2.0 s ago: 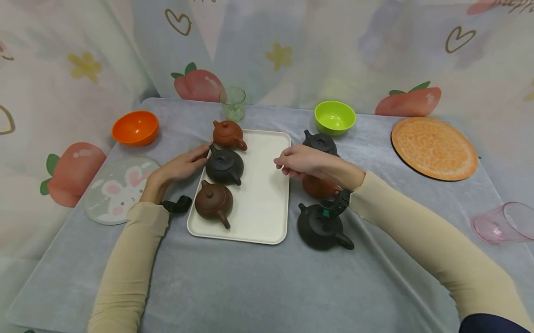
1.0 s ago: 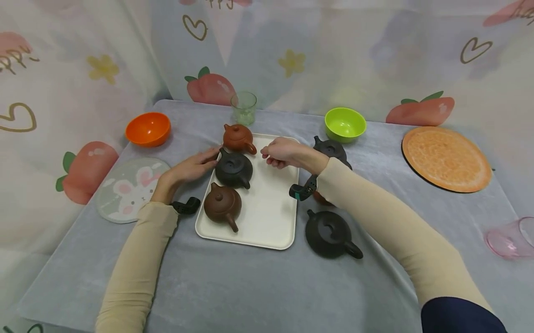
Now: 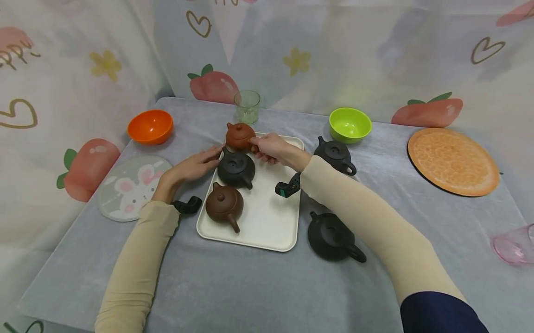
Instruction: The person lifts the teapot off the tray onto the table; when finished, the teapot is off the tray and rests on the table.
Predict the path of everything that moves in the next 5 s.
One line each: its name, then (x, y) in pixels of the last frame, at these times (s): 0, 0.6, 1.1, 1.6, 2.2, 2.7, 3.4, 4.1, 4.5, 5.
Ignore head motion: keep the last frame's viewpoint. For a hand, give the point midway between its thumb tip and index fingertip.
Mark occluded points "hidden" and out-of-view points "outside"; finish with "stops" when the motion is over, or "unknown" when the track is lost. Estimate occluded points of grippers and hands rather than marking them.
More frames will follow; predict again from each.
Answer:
round reddish-brown clay teapot: (240, 137) (240, 137) (244, 137) (250, 138) (256, 139) (264, 142) (270, 150) (273, 158) (275, 164) (274, 172)
right hand: (252, 147) (251, 147) (255, 148) (262, 148) (268, 148) (277, 153) (285, 161) (288, 171) (292, 178) (294, 187)

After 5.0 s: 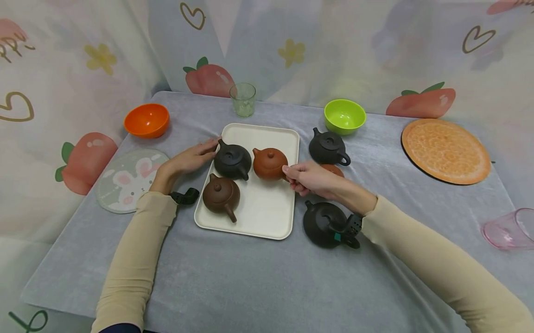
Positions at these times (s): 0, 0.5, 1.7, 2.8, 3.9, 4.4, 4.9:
round reddish-brown clay teapot: (270, 164) (268, 170) (263, 178) (259, 205) (266, 232) (272, 243) (281, 251)
right hand: (289, 178) (290, 184) (287, 192) (288, 220) (299, 249) (305, 261) (315, 270)

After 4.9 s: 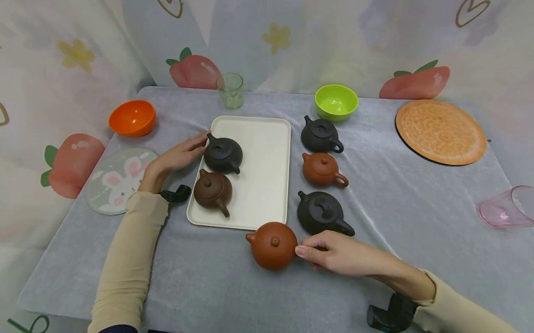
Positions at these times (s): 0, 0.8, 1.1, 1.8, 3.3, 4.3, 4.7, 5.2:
round reddish-brown clay teapot: (274, 246) (289, 251) (295, 254) (312, 261) (355, 268) (380, 263) (384, 254) (385, 241)
right hand: (309, 263) (325, 271) (331, 275) (349, 284) (395, 300) (420, 297) (423, 289) (420, 274)

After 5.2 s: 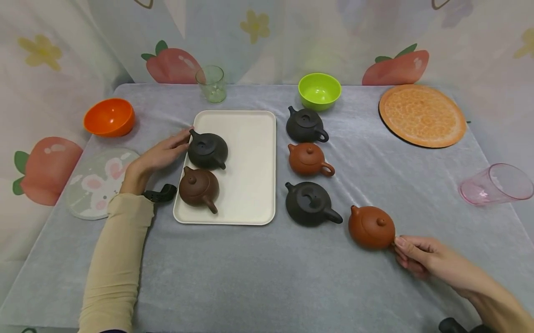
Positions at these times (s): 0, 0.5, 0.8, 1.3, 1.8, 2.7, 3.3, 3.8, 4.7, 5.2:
round reddish-brown clay teapot: (372, 228) (370, 209) (368, 199) (367, 188) (365, 179) (363, 164) (360, 154) (357, 145) (350, 132) (347, 127)
right hand: (406, 257) (400, 235) (397, 223) (394, 211) (390, 200) (385, 181) (382, 170) (376, 160) (368, 145) (364, 138)

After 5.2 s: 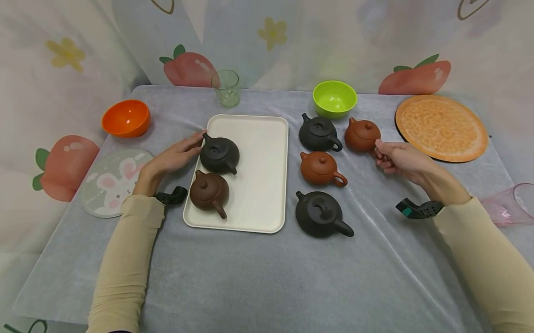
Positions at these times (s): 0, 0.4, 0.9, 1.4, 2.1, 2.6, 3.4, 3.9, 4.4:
right hand: (379, 148) (377, 145) (375, 144) (376, 143) (375, 144) (384, 146) (371, 150) (349, 158) (354, 184)

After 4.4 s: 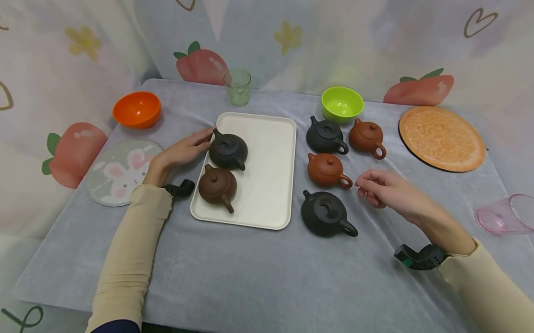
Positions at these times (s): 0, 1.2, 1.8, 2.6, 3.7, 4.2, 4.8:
right hand: (360, 186) (365, 240) (352, 265) (306, 275) (275, 228) (263, 206) (250, 182)

